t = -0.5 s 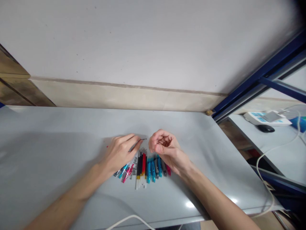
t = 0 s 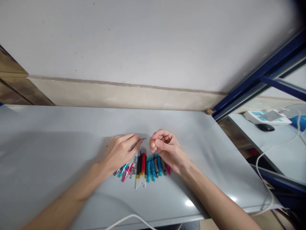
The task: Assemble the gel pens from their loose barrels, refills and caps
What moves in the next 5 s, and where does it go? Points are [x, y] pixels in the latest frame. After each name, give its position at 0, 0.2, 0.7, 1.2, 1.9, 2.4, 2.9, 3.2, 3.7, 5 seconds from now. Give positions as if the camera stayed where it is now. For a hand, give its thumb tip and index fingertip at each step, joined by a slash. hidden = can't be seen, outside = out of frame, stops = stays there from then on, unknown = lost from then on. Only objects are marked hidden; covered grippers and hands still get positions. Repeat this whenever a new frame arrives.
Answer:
right hand: [154, 141]/[154, 138] [154, 141]/[154, 138] [154, 145]/[155, 134] [155, 143]/[155, 133] [156, 134]/[153, 136] [157, 138]/[153, 136] [155, 147]/[155, 141] [156, 150]/[156, 140] stops

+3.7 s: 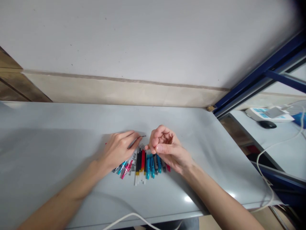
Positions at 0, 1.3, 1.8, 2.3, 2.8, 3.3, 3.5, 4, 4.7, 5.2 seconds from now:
pink pen grip section: hidden hidden hidden [171, 158] [173, 155] [157, 128] [151, 131] [147, 133] [145, 138] [146, 133]
left hand: [139, 138]/[139, 143] [139, 137]/[139, 143] [140, 138]/[139, 143] [138, 136]/[140, 137] [136, 135]/[141, 133] [137, 136]/[141, 135] [137, 137]/[142, 135] [138, 137]/[145, 129] [136, 140]/[148, 129] [140, 137]/[143, 132]
right hand: [155, 149]/[157, 138] [155, 150]/[158, 138] [156, 148]/[158, 138] [169, 128]/[167, 125] [174, 162]/[170, 145] [163, 116]/[156, 127] [157, 125]/[153, 129] [152, 132]/[148, 133] [150, 137]/[148, 144] [158, 128]/[155, 129]

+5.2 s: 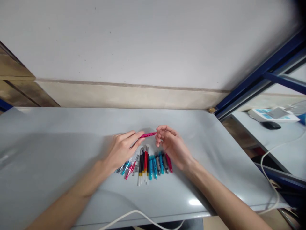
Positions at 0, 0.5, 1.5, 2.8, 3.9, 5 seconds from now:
left hand: [143, 138]/[146, 134] [143, 139]/[147, 134] [143, 139]/[147, 135] [142, 138]/[146, 133] [140, 138]/[143, 137] [136, 134]/[138, 132]
right hand: [160, 130]/[157, 131] [159, 134]/[157, 131] [159, 134]/[158, 133] [156, 136]/[157, 133] [154, 132]/[154, 138] [159, 129]/[160, 135]

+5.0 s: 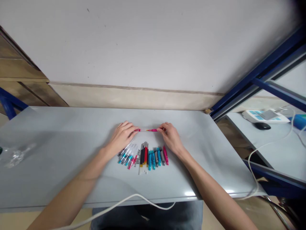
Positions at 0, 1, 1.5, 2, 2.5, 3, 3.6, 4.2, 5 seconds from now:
black ink refill: hidden hidden hidden hidden [148, 153] [148, 154] [148, 154] [149, 152] [156, 136]
left hand: [138, 132]/[140, 130] [130, 140]/[126, 144] [130, 135]/[126, 141] [130, 135]/[126, 141] [131, 134]/[126, 140] [132, 133]/[127, 138] [131, 133]/[128, 137] [132, 133]/[129, 137] [131, 133]/[129, 134]
right hand: [158, 128]/[159, 133] [151, 144]/[156, 148] [150, 145]/[156, 149] [153, 140]/[156, 145] [150, 143]/[155, 147] [150, 139]/[153, 145] [152, 137]/[154, 144] [153, 138]/[154, 144] [159, 125]/[157, 134]

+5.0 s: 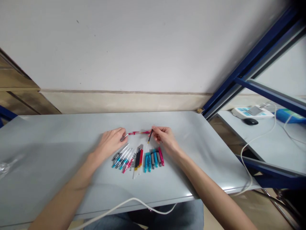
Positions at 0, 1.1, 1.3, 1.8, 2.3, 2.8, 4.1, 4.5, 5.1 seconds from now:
second clear pen barrel with pink clicker: [122, 139] [129, 136] [129, 137] [130, 139] [128, 137] [126, 138] hidden hidden hidden
black ink refill: [150, 137] [140, 133] [140, 135] [140, 137] [136, 132] [133, 133] hidden hidden hidden
left hand: [125, 136]/[124, 138] [135, 136]/[138, 135] [136, 138]/[140, 136] [139, 140]/[141, 137] [134, 134]/[134, 138] [133, 135]/[131, 138] stops
right hand: [152, 126]/[151, 135] [146, 132]/[145, 133] [145, 134]/[145, 137] [144, 134]/[146, 142] [138, 149]/[139, 150] [136, 153]/[135, 157] [136, 149]/[135, 155] stops

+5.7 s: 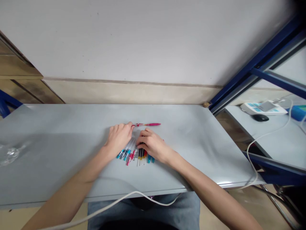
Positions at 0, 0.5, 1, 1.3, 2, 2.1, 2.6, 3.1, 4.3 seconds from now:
left hand: [132, 127]/[129, 130] [132, 127]/[130, 129] [132, 127]/[130, 129] [132, 127]/[129, 130] [137, 126]/[135, 130] [138, 127]/[136, 131] [139, 128]/[137, 131] [139, 128]/[138, 131] [140, 131]/[145, 128]
right hand: [138, 145]/[138, 147] [141, 140]/[141, 145] [140, 140]/[141, 146] [139, 141]/[139, 147] [150, 127]/[147, 128] [150, 126]/[149, 127] [151, 124]/[151, 127] [150, 124]/[150, 127] [148, 128]/[146, 125]

